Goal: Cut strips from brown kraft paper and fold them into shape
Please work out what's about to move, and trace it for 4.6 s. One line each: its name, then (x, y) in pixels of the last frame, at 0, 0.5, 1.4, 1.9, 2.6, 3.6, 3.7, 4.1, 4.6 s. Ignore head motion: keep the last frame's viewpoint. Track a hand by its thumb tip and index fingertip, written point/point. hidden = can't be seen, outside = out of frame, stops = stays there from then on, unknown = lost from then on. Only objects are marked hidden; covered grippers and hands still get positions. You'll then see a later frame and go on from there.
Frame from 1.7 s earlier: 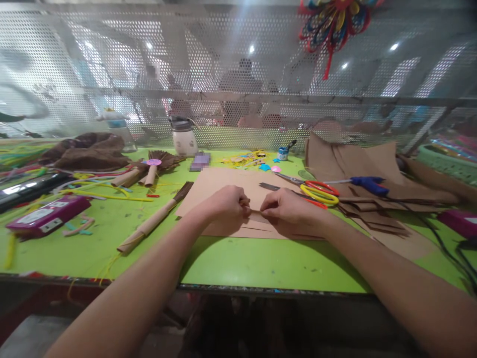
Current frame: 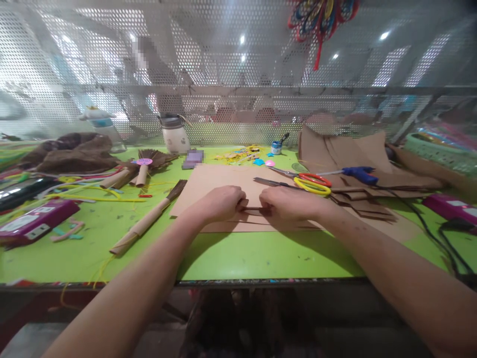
brown kraft paper strip: (253, 209) (252, 209) (253, 197) (253, 199) (253, 199) (263, 192) (262, 192) (253, 200) (252, 208)
left hand: (239, 206)/(238, 212) (242, 213)/(241, 212) (254, 197)/(251, 201) (249, 202)/(245, 204) (247, 202)/(247, 203) (250, 194)/(251, 197) (255, 197)/(254, 201) (247, 181)/(247, 189) (241, 210)/(243, 214)
right hand: (269, 211)/(273, 215) (265, 213)/(269, 215) (260, 198)/(259, 203) (263, 199)/(264, 205) (259, 201)/(263, 207) (272, 197)/(254, 186) (269, 200)/(258, 194) (264, 203)/(259, 209) (257, 207)/(256, 213)

